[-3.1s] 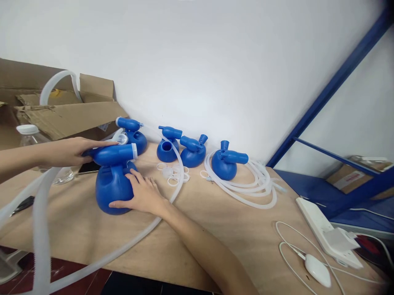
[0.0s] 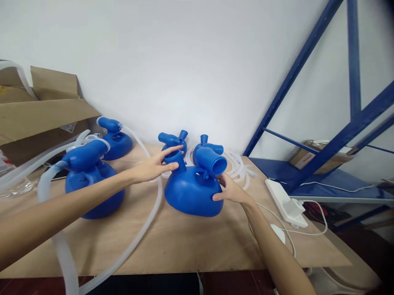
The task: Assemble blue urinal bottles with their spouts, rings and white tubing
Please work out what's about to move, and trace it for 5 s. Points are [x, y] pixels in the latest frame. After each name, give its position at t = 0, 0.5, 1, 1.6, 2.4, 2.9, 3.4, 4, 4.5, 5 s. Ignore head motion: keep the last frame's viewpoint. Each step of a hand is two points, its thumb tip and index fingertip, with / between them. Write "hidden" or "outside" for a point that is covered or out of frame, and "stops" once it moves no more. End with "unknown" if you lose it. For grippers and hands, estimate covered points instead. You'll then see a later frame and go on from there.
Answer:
blue urinal bottle: [193, 193] [194, 196] [193, 196] [194, 196] [196, 200] [195, 194] [196, 195] [195, 195] [197, 199] [198, 200]
blue spout: [209, 160] [201, 175] [200, 175] [201, 175] [206, 179] [200, 173] [200, 173] [196, 171] stops
white ring: hidden hidden hidden [171, 177] [169, 188] [174, 171] stops
white ring: hidden hidden hidden hidden hidden hidden hidden [163, 170] [187, 179] [193, 177]
left hand: [180, 164]/[184, 147] [156, 179]/[155, 178] unknown
right hand: [210, 198]/[204, 166] [205, 205]/[202, 173] [201, 194]/[201, 173] [201, 194]/[202, 174] [203, 194]/[205, 175] [201, 186]/[207, 168] [196, 195]/[211, 160] [191, 190]/[197, 160] stops

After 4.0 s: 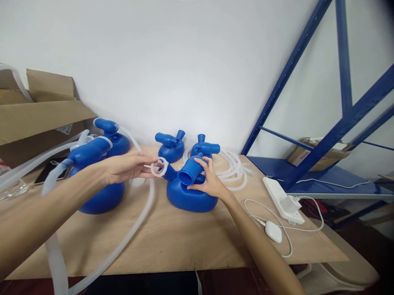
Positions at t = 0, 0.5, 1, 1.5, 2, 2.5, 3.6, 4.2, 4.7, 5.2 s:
blue urinal bottle: [97, 188] [97, 188] [97, 188] [97, 188] [97, 188] [98, 186] [88, 177] stops
blue urinal bottle: [191, 193] [193, 197] [194, 198] [193, 198] [190, 198] [195, 195] stops
blue spout: [191, 170] [192, 169] [194, 168] [193, 167] [194, 167] [200, 170] [204, 173] [203, 173] [205, 168] [199, 168]
white ring: [158, 169] [182, 177] [189, 175] [187, 174] [187, 171] [199, 177] [199, 177] [199, 177] hidden hidden
clear cap with strap: [137, 181] [137, 181] [137, 181] [137, 181] [137, 181] [137, 181] [141, 179] [172, 164] [199, 177] [186, 172]
left hand: [162, 157]/[164, 167] [180, 184]/[185, 177] [182, 185]/[192, 178] [179, 183]/[190, 185] [185, 180]/[197, 166] [118, 194]/[127, 172] [136, 182]/[145, 175] [177, 167]/[175, 160] [201, 187]/[209, 171] [194, 178]/[194, 170]
right hand: [187, 189]/[192, 159] [185, 189]/[192, 157] [184, 189]/[191, 158] [184, 189]/[192, 157] [185, 187]/[194, 156] [193, 191]/[201, 159] [197, 192]/[205, 158] [197, 192]/[205, 158] [200, 179]/[206, 157] [198, 189]/[211, 154]

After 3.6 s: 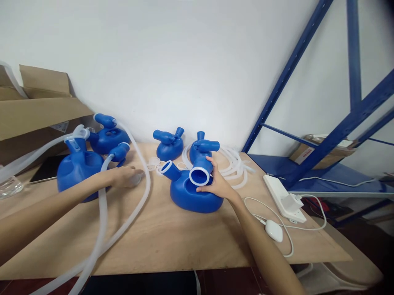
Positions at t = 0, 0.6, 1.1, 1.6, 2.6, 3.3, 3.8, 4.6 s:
blue urinal bottle: [196, 193] [195, 193] [196, 195] [193, 195] [182, 187] stops
blue spout: [202, 171] [201, 171] [203, 165] [195, 165] [171, 154] [167, 145] [167, 151] [165, 153]
clear cap with strap: [137, 177] [165, 162] [195, 175] [181, 170] [155, 160] [158, 133] [165, 142] [159, 149]
left hand: [133, 180]/[142, 173] [174, 164]/[171, 158] [199, 186]/[206, 169] [191, 176]/[191, 168] unknown
right hand: [195, 190]/[203, 155] [195, 190]/[203, 156] [198, 177]/[204, 155] [195, 188]/[210, 151] [186, 159]/[176, 142] [175, 159]/[177, 134] [182, 137]/[174, 137] [177, 151]/[168, 139]

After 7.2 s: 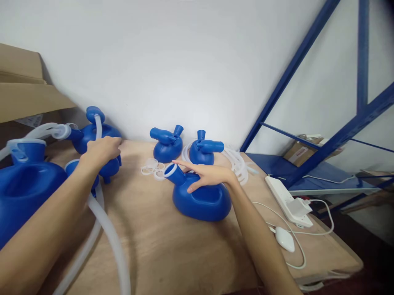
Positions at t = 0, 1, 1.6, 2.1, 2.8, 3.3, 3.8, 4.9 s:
blue spout: [109, 166] [134, 165] stops
white tube with connector cap: [238, 165] [252, 158] [310, 153] [252, 128] hidden [151, 158] [162, 166] [176, 160]
left hand: [126, 146]/[122, 146] [145, 160]/[147, 150] [156, 165]/[161, 150] unknown
right hand: [188, 195]/[173, 160] [261, 151]/[259, 154] [323, 158]/[333, 152] [254, 128]/[250, 130] [201, 167]/[187, 154] [182, 195]/[175, 160] [183, 192]/[174, 170] [188, 193]/[174, 177]

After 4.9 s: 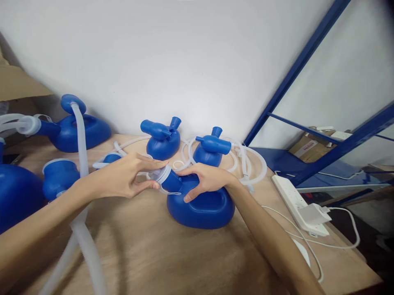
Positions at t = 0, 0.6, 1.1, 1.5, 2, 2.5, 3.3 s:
white tube with connector cap: [159, 173] [160, 179] [161, 172] [163, 174] [166, 177] [170, 172] [169, 174]
left hand: [163, 183]/[174, 166] [165, 195]/[173, 163] [174, 176]/[163, 165] unknown
right hand: [183, 202]/[167, 182] [182, 202]/[168, 178] [181, 201]/[169, 183] [182, 200]/[172, 186] [181, 204]/[168, 179] [180, 195]/[172, 180] [178, 183]/[171, 183]

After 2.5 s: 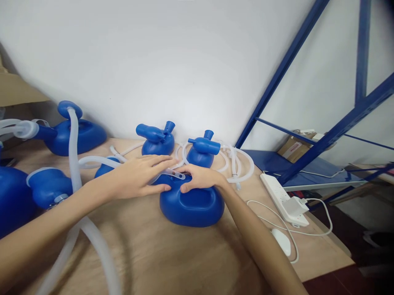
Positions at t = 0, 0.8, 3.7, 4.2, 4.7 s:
blue urinal bottle: [191, 202] [191, 204] [179, 199] stops
blue spout: [108, 168] [108, 168] [105, 179] [93, 162] hidden
white tube with connector cap: [163, 170] [162, 172] [164, 151] stops
left hand: [170, 183]/[177, 164] [172, 178]/[170, 179] [133, 168]/[120, 160] [115, 141]/[103, 135] unknown
right hand: [173, 191]/[166, 178] [170, 181]/[165, 182] [197, 120]/[198, 117] [170, 137]/[177, 143] [189, 119]/[188, 132]

